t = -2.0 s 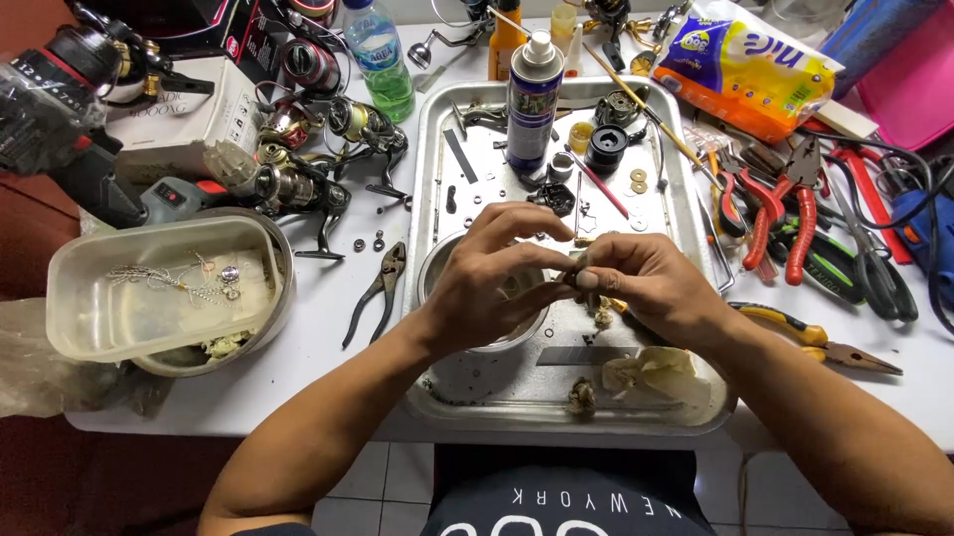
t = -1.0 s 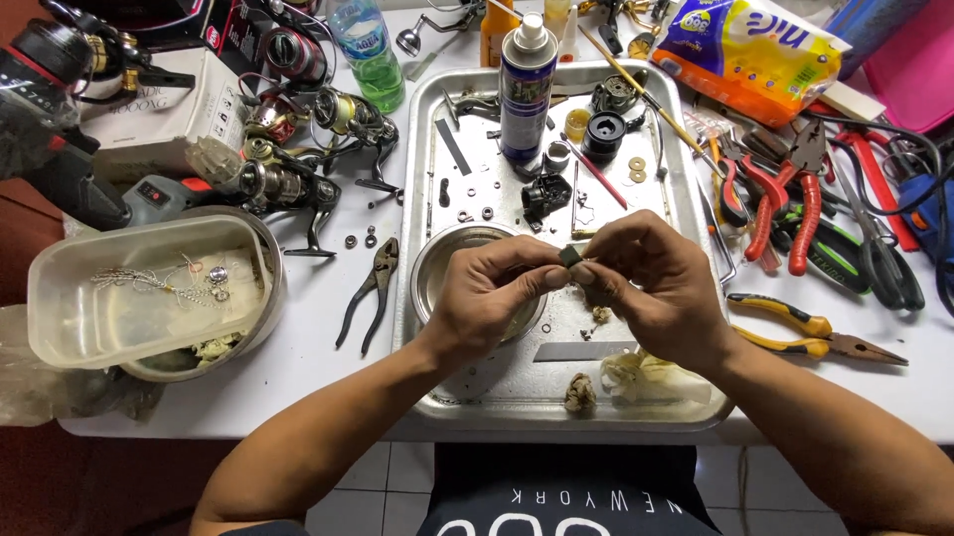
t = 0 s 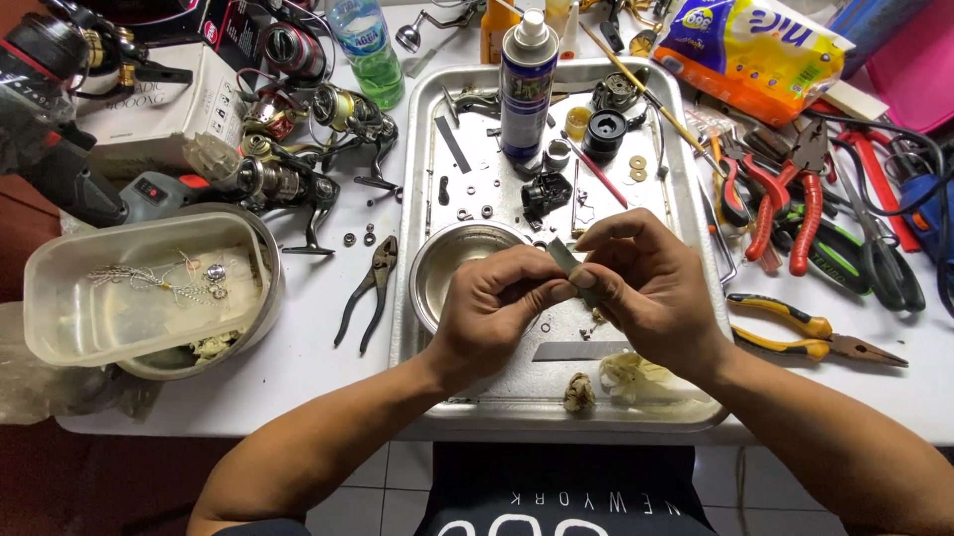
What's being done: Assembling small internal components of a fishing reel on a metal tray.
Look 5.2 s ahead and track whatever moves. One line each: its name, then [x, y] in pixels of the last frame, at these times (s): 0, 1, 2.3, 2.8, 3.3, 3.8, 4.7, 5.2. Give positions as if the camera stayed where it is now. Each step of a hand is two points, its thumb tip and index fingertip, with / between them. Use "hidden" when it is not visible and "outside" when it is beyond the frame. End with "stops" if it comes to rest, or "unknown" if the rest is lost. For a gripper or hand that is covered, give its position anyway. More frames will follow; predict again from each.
right hand: [580, 266]/[582, 241] [576, 260]/[577, 249] [581, 261]/[580, 249] [586, 260]/[582, 249] [581, 266]/[579, 250] [580, 269]/[576, 253] [581, 263]/[573, 253] [582, 272]/[578, 262]

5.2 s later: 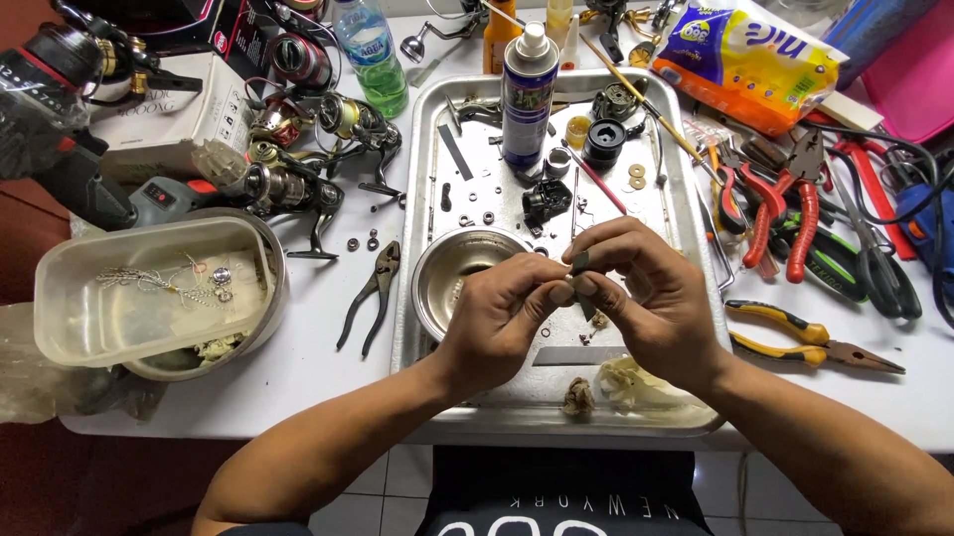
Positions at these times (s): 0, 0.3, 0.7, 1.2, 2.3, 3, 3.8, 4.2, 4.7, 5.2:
left hand: [567, 282]/[580, 291] [569, 288]/[566, 252] [562, 279]/[565, 258] [561, 272]/[570, 261] [569, 285]/[571, 272] [562, 277]/[567, 269] [574, 278]/[577, 280] [568, 274]/[572, 281] [563, 274]/[571, 283] [585, 291]/[594, 284]

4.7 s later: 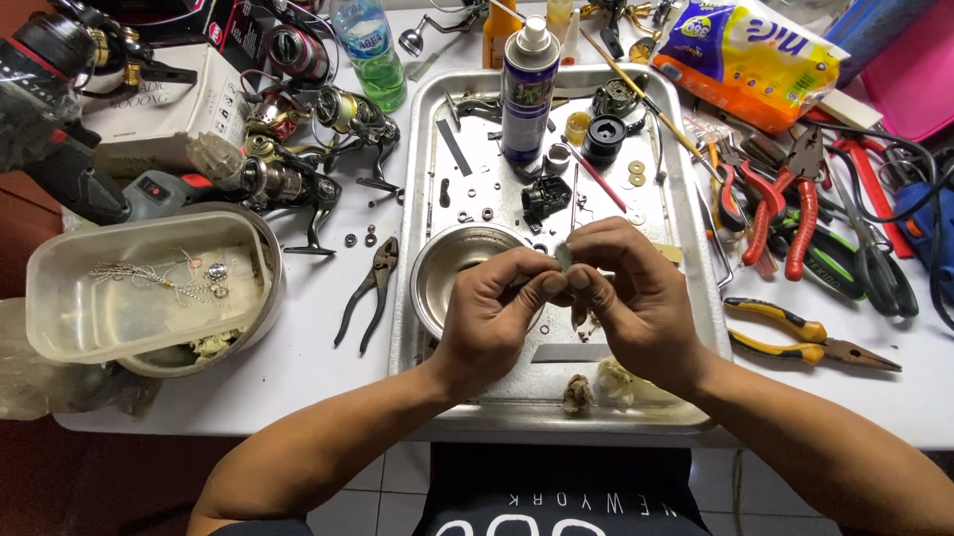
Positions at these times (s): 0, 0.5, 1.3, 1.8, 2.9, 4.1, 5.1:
left hand: [563, 272]/[571, 281] [585, 289]/[594, 283] [564, 275]/[579, 286] [569, 278]/[580, 297] [566, 277]/[582, 298] [559, 271]/[560, 248] [561, 279]/[564, 260]

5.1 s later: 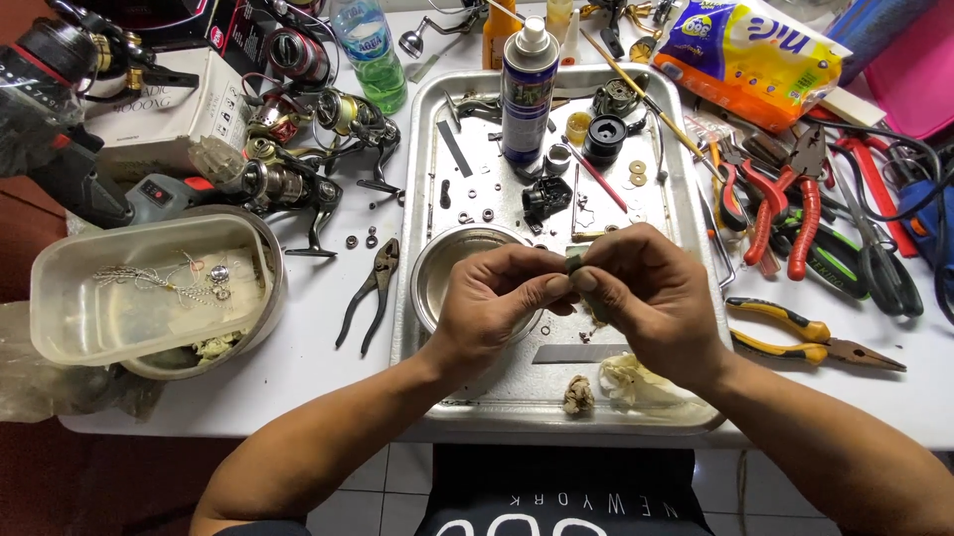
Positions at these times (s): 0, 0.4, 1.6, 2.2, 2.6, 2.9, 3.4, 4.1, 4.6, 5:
small gray-green sandpaper strip: [574, 265] [566, 264] [578, 268] [572, 259] [571, 257] [571, 259] [567, 262] [555, 269] [602, 246] [569, 259]
left hand: [562, 280]/[565, 261] [570, 286]/[575, 272] [561, 272]/[570, 260] [567, 279]/[575, 269] [565, 278]/[571, 276] [569, 285]/[583, 286] [567, 279]/[575, 289] [578, 295]/[580, 307] [565, 277]/[571, 257] [557, 272]/[560, 259]
right hand: [581, 268]/[580, 253] [577, 267]/[577, 248] [582, 269]/[586, 251] [578, 268]/[577, 252] [576, 269]/[570, 255] [580, 267]/[572, 256] [581, 271]/[568, 258] [575, 271]/[560, 260] [613, 250]/[603, 244] [575, 264]/[573, 250]

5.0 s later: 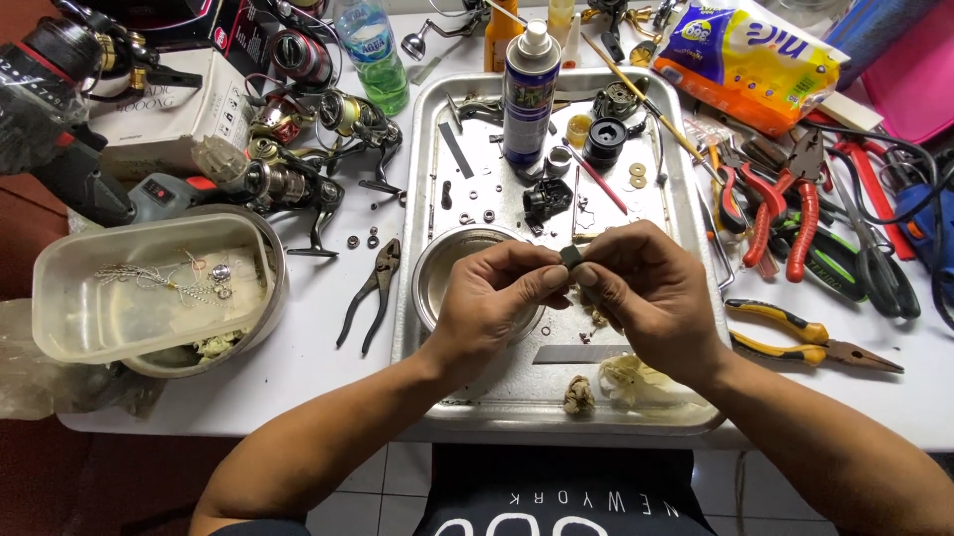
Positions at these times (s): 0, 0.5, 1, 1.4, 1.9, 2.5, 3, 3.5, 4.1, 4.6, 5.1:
left hand: [559, 271]/[562, 259] [578, 284]/[578, 279] [558, 266]/[559, 264] [567, 273]/[569, 273] [560, 266]/[562, 261] [570, 277]/[568, 276] [574, 278]/[575, 267] [557, 265]/[559, 255] [567, 270]/[570, 263] [566, 271]/[567, 267] [586, 280]/[585, 273]
right hand: [577, 264]/[575, 250] [578, 270]/[571, 259] [575, 270]/[565, 256] [579, 267]/[571, 255] [589, 266]/[586, 260] [580, 269]/[570, 253] [582, 267]/[576, 252] [584, 266]/[582, 265] [574, 268]/[575, 282] [572, 263]/[572, 282] [580, 258]/[580, 266]

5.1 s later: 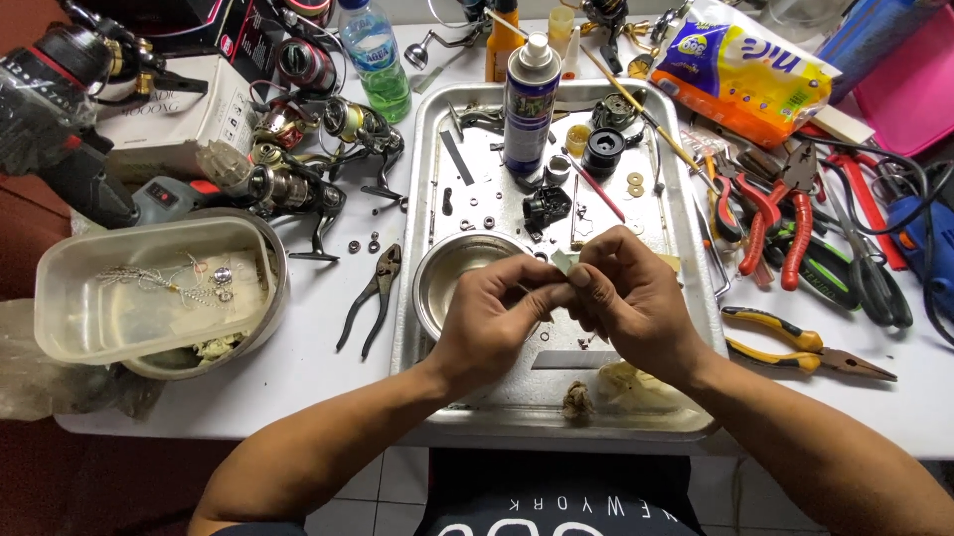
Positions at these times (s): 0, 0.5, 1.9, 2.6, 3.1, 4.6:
small gray-green sandpaper strip: [563, 264] [568, 264] [561, 263] [588, 249] [584, 237] [550, 286]
left hand: [584, 286]/[583, 280] [575, 282]/[575, 276] [568, 280]/[569, 276] [554, 274]/[562, 266] [549, 269]/[556, 259] [570, 306]/[569, 304]
right hand: [578, 265]/[578, 273] [575, 272]/[564, 259] [573, 268]/[559, 257] [615, 234]/[610, 220] [594, 249]/[588, 242] [575, 291]/[566, 268]

